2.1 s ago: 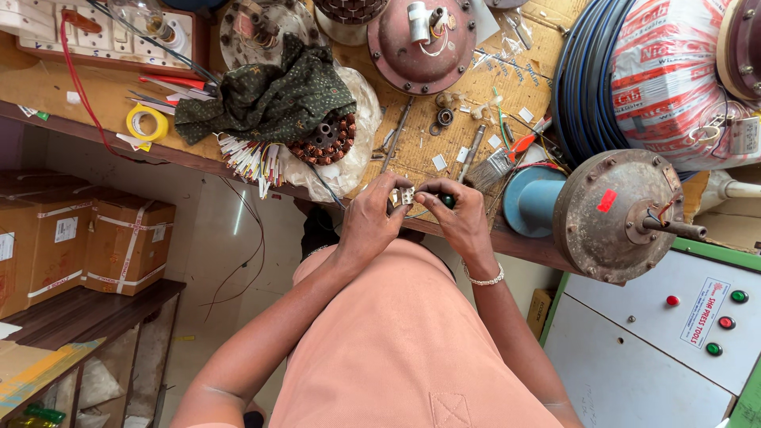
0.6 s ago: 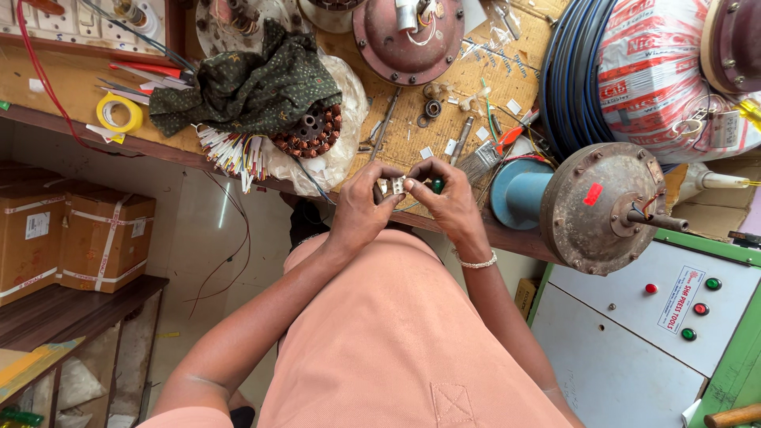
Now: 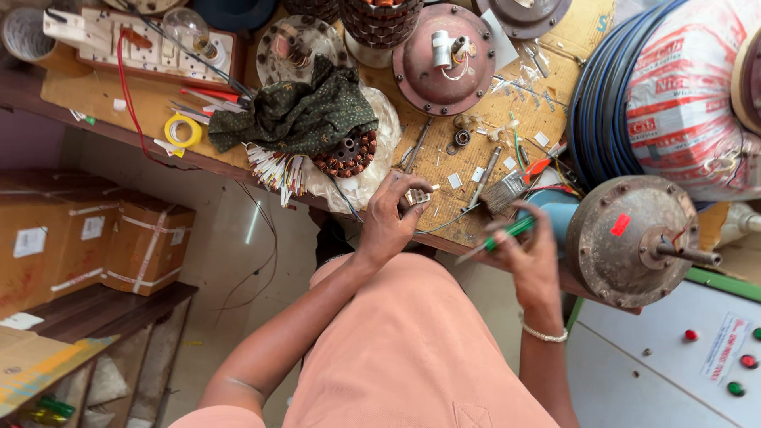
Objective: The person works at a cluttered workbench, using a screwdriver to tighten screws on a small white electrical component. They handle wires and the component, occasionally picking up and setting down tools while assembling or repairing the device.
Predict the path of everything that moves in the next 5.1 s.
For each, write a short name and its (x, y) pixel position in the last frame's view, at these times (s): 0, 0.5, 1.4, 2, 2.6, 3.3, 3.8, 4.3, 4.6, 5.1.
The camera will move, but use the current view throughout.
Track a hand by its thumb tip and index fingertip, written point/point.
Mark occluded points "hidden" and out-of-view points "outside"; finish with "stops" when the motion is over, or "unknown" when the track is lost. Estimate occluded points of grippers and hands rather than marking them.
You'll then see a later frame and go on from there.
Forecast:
white plastic terminal connector: (416, 196) (427, 211) (437, 208) (434, 211) (434, 211) (431, 211) (428, 212) (438, 218) (438, 218) (433, 211)
green-handled screwdriver: (499, 235) (489, 204) (495, 209) (484, 218) (484, 218) (473, 216) (464, 225) (491, 221) (488, 222) (509, 223)
left hand: (426, 205)/(426, 185) (436, 217)/(447, 197) (437, 221)/(449, 195) (436, 224)/(446, 199) (436, 225)/(445, 199) (431, 222)/(440, 195) (431, 222)/(438, 197) (435, 231)/(449, 203) (436, 231)/(450, 205) (438, 221)/(443, 197)
right hand: (497, 235)/(513, 206) (470, 206)/(512, 175) (478, 210)/(507, 195) (471, 219)/(498, 205) (469, 218)/(497, 205) (453, 217)/(483, 200) (454, 231)/(452, 213) (459, 222)/(504, 189) (462, 224)/(499, 194) (497, 224)/(536, 193)

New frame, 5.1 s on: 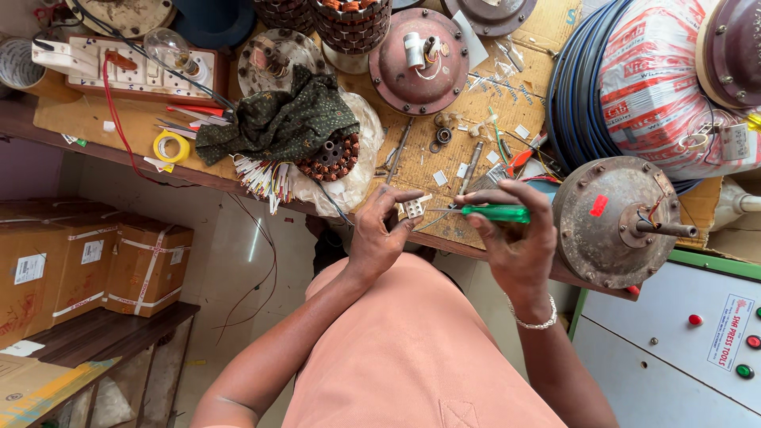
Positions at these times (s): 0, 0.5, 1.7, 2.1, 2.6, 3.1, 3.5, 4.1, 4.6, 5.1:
white plastic terminal connector: (413, 208) (418, 211) (426, 223) (373, 196) (368, 195) (379, 194) (427, 231) (496, 285) (607, 358) outside
green-handled screwdriver: (482, 212) (467, 218) (472, 214) (490, 248) (500, 226) (491, 232) (492, 261) (548, 310) (644, 399) (760, 399)
left hand: (419, 218)/(421, 194) (424, 223)/(427, 199) (428, 231)/(433, 206) (379, 200)/(371, 184) (354, 188)/(361, 180) (378, 205)/(372, 188) (425, 248)/(412, 232) (478, 296)/(471, 275) (577, 364)/(595, 337) (691, 227)/(677, 200)
right hand: (471, 214)/(503, 180) (456, 225)/(465, 204) (450, 221)/(478, 190) (516, 238)/(503, 237) (489, 216)/(494, 212) (480, 209)/(478, 201) (474, 247)/(471, 243) (502, 301)/(534, 280) (599, 368)/(620, 357) outside

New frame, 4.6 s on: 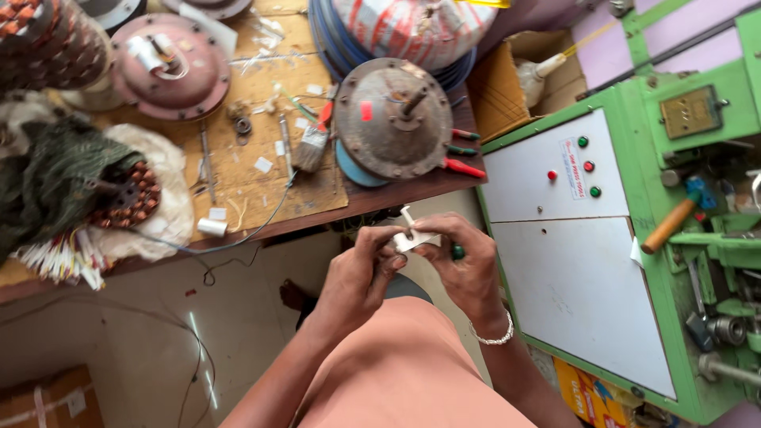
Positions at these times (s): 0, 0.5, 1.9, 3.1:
white plastic terminal connector: (415, 237) (546, 148) (427, 92) (425, 107)
green-handled screwdriver: (457, 251) (561, 196) hidden (467, 110)
left hand: (400, 257)/(395, 226) (432, 98)/(406, 85) (422, 92)/(415, 83) (419, 128)/(406, 118)
right hand: (414, 249)/(422, 229) (564, 153)/(548, 145) (435, 111)/(436, 81) (431, 118)/(435, 90)

